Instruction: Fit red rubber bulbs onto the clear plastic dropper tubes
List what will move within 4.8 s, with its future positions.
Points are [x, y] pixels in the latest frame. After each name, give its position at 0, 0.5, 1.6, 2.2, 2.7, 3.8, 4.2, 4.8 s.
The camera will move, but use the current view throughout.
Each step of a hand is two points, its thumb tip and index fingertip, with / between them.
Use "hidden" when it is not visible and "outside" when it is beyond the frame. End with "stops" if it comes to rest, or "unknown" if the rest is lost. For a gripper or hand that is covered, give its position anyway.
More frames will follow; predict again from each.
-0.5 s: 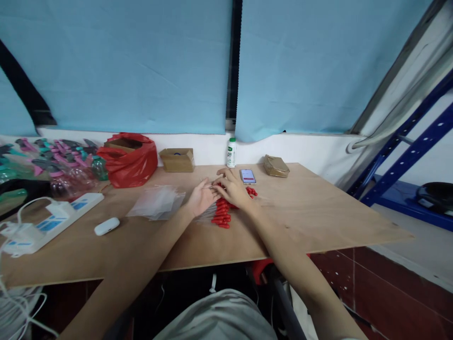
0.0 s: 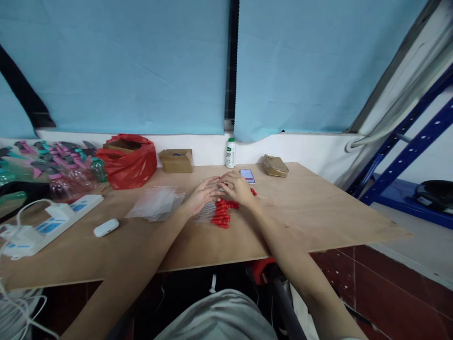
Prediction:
left hand: [218, 187]/[220, 179] [212, 180]/[215, 181] [215, 184]/[216, 185] [215, 187]/[216, 186] [214, 184]/[215, 185] [216, 186]/[215, 184] [214, 185]/[214, 186] [215, 187]/[214, 189]

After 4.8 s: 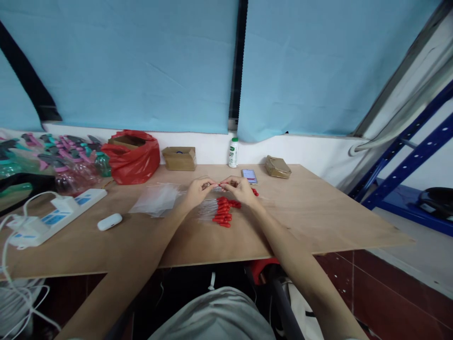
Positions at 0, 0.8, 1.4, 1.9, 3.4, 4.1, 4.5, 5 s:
clear plastic dropper tube: [214, 185] [213, 186] [212, 186] [211, 187] [213, 196] hidden hidden hidden
red rubber bulb: [222, 184] [221, 186] [220, 185] [217, 187] [223, 198] stops
right hand: [221, 186]/[221, 186] [220, 189]/[219, 186] [222, 186]/[221, 186] [221, 187]/[221, 187] [235, 189]/[235, 190] [234, 189]/[233, 190] [221, 187]/[219, 186] [246, 180]/[247, 183]

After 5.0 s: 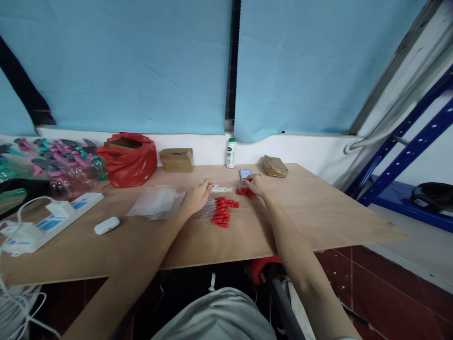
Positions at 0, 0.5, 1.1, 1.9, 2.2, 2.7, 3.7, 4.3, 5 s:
clear plastic dropper tube: [207, 183] [206, 184] [206, 184] [208, 186] [209, 185] [211, 188] [212, 192] [212, 187] [212, 188]
red rubber bulb: hidden hidden [249, 194] [221, 187] stops
right hand: [243, 180]/[245, 183] [252, 180]/[254, 185] [249, 199]/[255, 198] [223, 191]/[220, 189] [221, 188]/[218, 188] stops

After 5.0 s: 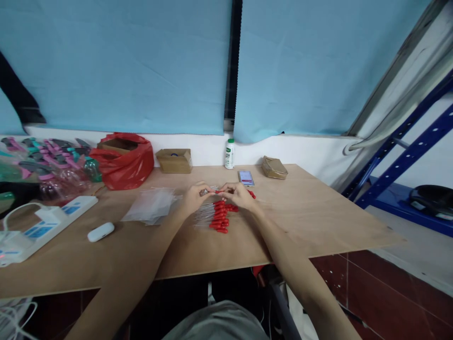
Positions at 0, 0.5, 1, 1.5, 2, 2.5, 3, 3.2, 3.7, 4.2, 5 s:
clear plastic dropper tube: [211, 192] [211, 193] [212, 192] [211, 192] [211, 190] [211, 191] [211, 194] [211, 193] [210, 192] [211, 193] [211, 201]
red rubber bulb: [219, 192] [219, 192] [219, 191] [219, 191] [220, 190] [219, 191] [220, 193] [219, 192] [218, 191] [219, 192] [219, 202]

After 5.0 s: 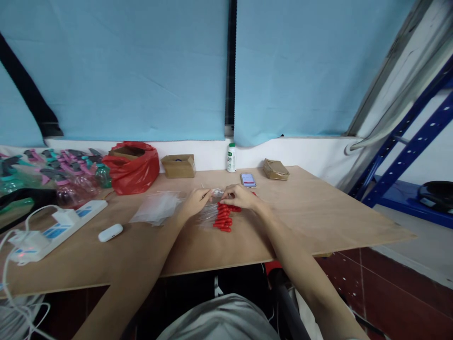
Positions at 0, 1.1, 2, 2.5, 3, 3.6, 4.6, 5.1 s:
red rubber bulb: hidden hidden hidden hidden hidden [248, 179] [222, 188] [222, 191]
left hand: [212, 191]/[214, 199] [205, 192]/[210, 191] [217, 193]/[219, 189] unknown
right hand: [221, 202]/[222, 202] [237, 180]/[235, 184] [228, 190]/[227, 190] [244, 183]/[245, 184] unknown

